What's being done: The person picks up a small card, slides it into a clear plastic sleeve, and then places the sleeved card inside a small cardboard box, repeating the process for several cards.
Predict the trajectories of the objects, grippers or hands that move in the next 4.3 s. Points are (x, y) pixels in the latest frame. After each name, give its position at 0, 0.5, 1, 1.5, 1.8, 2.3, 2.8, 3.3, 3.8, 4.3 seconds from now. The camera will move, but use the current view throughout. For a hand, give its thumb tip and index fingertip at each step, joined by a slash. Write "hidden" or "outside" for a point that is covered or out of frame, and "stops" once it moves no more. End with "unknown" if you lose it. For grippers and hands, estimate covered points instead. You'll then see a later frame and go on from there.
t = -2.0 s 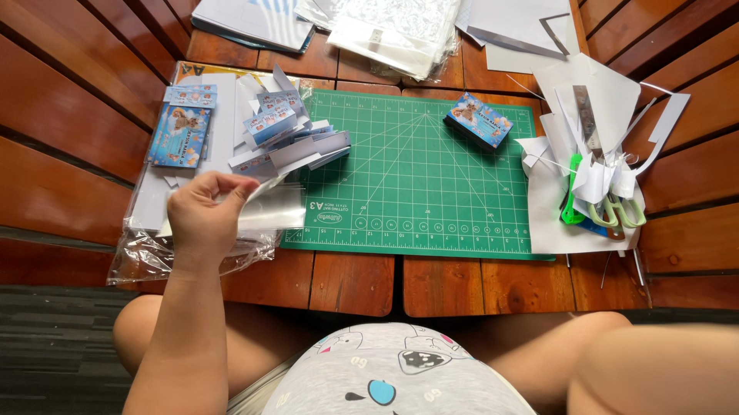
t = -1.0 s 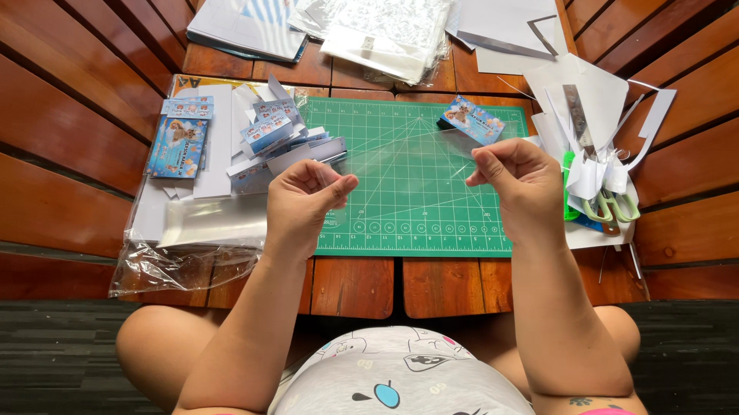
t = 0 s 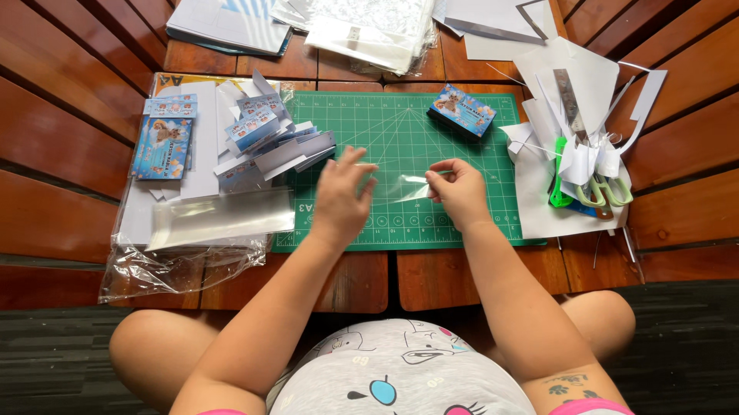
clear plastic sleeve: (390, 187) (392, 177) (388, 171) stops
small folded blue printed card: (296, 152) (296, 152) (287, 149) (413, 122) (452, 161) (413, 209) (416, 198) (404, 235) (406, 235) (409, 238)
left hand: (374, 180)/(376, 170) (388, 197)/(392, 177) (379, 196)/(380, 175) (390, 194)/(392, 174) (393, 188)/(395, 173) (416, 201)/(411, 194) (395, 204)/(394, 203) (401, 216)/(402, 212) (403, 219)/(405, 215) (403, 224)/(405, 221)
right hand: (429, 173)/(432, 169) (405, 149)/(405, 144) (279, 171)/(278, 167) (430, 122)/(442, 101) (470, 157)/(470, 142) (410, 218)/(412, 184) (437, 188)/(438, 183) (405, 216)/(404, 215) (404, 218)/(405, 214) (405, 223)/(405, 217)

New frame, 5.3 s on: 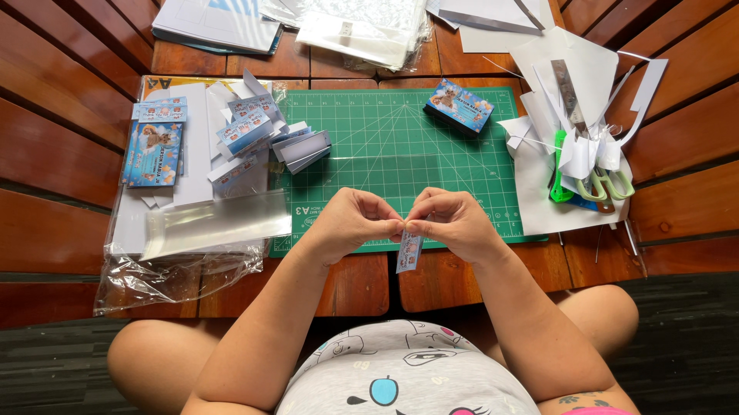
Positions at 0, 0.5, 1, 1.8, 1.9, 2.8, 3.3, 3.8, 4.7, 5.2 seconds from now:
small folded blue printed card: (409, 246) (409, 246) (412, 245) (403, 232) (402, 224) (389, 193) stops
left hand: (404, 231)/(404, 227) (404, 232)/(405, 227) (403, 230)/(405, 225) (400, 216)/(397, 211) (399, 215)/(396, 210) (402, 208)/(404, 207) (401, 210)/(405, 207) (402, 210)/(405, 208) (398, 209)/(399, 208) (395, 209)/(397, 209)
right hand: (403, 230)/(405, 224) (403, 231)/(405, 225) (404, 231)/(406, 224) (400, 214)/(409, 199) (401, 210)/(413, 195) (410, 208)/(411, 205) (408, 209)/(409, 205) stops

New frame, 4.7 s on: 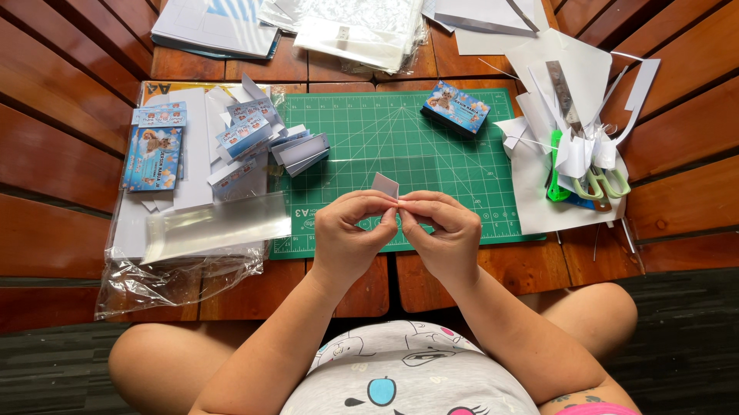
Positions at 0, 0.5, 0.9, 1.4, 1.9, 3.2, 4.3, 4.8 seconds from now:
small folded blue printed card: (385, 194) (385, 195) (383, 195) (383, 203) (389, 197) (398, 271) (394, 226) (395, 223)
left hand: (397, 211)/(398, 210) (394, 210)/(396, 211) (394, 209)/(396, 208) (393, 211)/(394, 211) (405, 213)/(390, 198) (397, 241)/(397, 249) (377, 205)/(373, 207) (403, 224)/(373, 206)
right hand: (402, 212)/(401, 205) (403, 212)/(403, 206) (402, 213)/(402, 207) (407, 206)/(406, 205) (412, 198)/(406, 202) (410, 249)/(406, 243) (415, 219)/(401, 214) (402, 218)/(414, 218)

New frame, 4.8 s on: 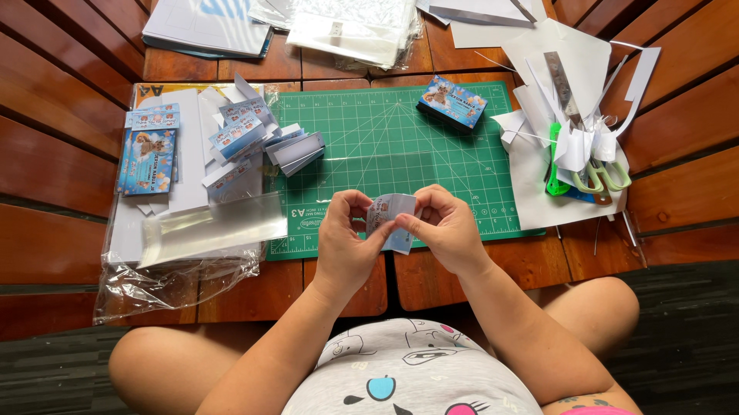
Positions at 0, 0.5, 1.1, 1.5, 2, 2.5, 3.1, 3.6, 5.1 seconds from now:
clear plastic sleeve: (378, 176) (378, 176) (378, 176) (378, 176) (387, 169) stops
small folded blue printed card: (390, 222) (389, 221) (418, 226) (504, 189) (496, 183) (490, 184) (487, 185) (454, 172) (438, 172)
left hand: (398, 223)/(367, 205) (392, 220)/(363, 202) (411, 230)/(395, 211) (412, 177)/(414, 164) (416, 191)/(416, 167) stops
right hand: (397, 217)/(409, 216) (412, 209)/(402, 197) (424, 222)/(423, 205) (509, 188)/(525, 160) (495, 183)/(502, 163) (490, 183)/(497, 163) (489, 186)/(495, 165) (456, 174)/(454, 155) (443, 169)/(434, 153)

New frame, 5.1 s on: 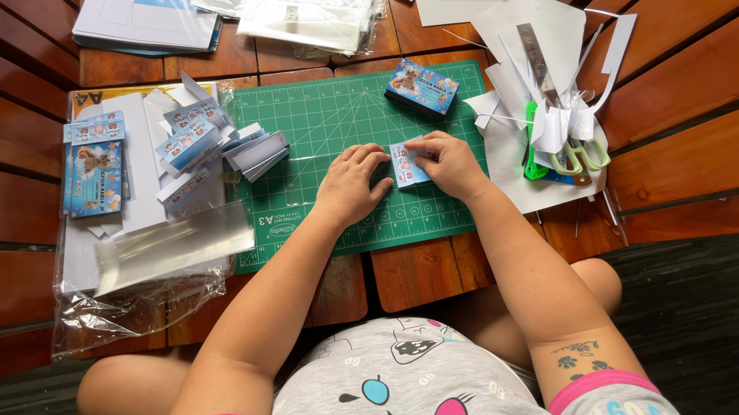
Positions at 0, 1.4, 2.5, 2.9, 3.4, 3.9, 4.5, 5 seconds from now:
clear plastic sleeve: (349, 176) (350, 175) (348, 174) (357, 177) (310, 204) stops
small folded blue printed card: (411, 164) (409, 163) (411, 162) (416, 152) (384, 175) stops
white paper backing strip: hidden hidden hidden hidden hidden (394, 160) (605, 95) hidden
left hand: (388, 184)/(388, 160) (394, 186)/(390, 155) (398, 187)/(390, 147) (333, 193)/(333, 191) (377, 192)/(373, 173) (385, 200)/(376, 159) stops
right hand: (417, 160)/(406, 144) (417, 158)/(405, 143) (416, 159)/(406, 154) (425, 153)/(429, 143) (390, 170)/(392, 151) (392, 175)/(397, 179) (607, 101)/(621, 100) (406, 175)/(401, 147)

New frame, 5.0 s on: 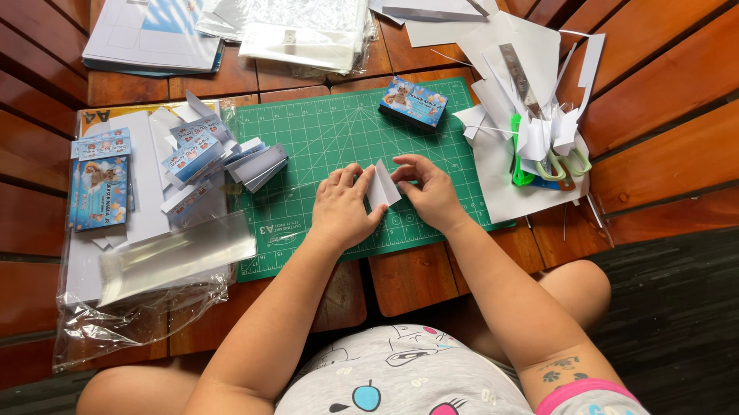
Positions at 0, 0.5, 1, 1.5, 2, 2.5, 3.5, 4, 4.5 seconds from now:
left hand: (383, 210)/(371, 170) (355, 197)/(342, 162) (357, 198)/(351, 180) (359, 198)/(353, 181) (365, 201)/(360, 183) (370, 204)/(363, 183) (371, 206)/(366, 177) stops
right hand: (400, 184)/(394, 157) (378, 190)/(373, 184) (377, 191)/(369, 187) (376, 191)/(370, 188) (376, 192)/(369, 188) (376, 192)/(370, 189) (373, 178)/(393, 176) (376, 196)/(401, 185) (373, 166)/(393, 163)

